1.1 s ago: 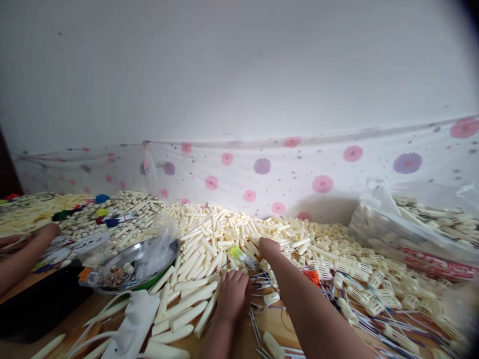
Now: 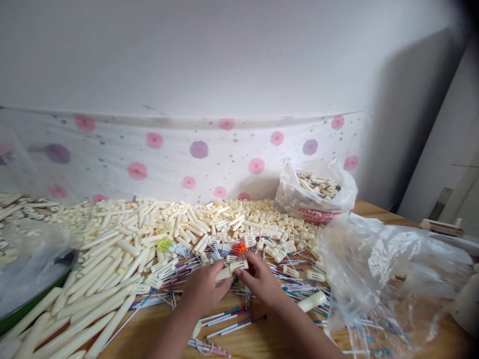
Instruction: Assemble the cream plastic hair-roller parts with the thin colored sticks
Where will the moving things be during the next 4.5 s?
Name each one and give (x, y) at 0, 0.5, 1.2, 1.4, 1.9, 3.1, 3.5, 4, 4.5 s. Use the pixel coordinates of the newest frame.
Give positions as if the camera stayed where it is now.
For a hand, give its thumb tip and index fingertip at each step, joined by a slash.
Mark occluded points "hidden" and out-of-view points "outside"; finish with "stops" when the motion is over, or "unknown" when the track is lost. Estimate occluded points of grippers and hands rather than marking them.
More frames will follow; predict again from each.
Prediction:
cream slotted roller clip: (239, 266) (236, 278) (236, 273) (237, 271) (236, 273) stops
left hand: (229, 276)/(225, 277) (228, 283)/(227, 280) (225, 277)/(230, 272) (228, 279)/(232, 270) (226, 278)/(232, 270) (228, 277)/(230, 274) (226, 279)/(231, 270) (229, 277)/(230, 276) (230, 279)/(232, 271)
right hand: (236, 271)/(235, 265) (234, 284)/(231, 275) (233, 275)/(234, 271) (231, 271)/(237, 276) (226, 280)/(232, 273) (233, 275)/(233, 265) (234, 276)/(238, 274) (235, 269)/(235, 269) (231, 270)/(241, 280)

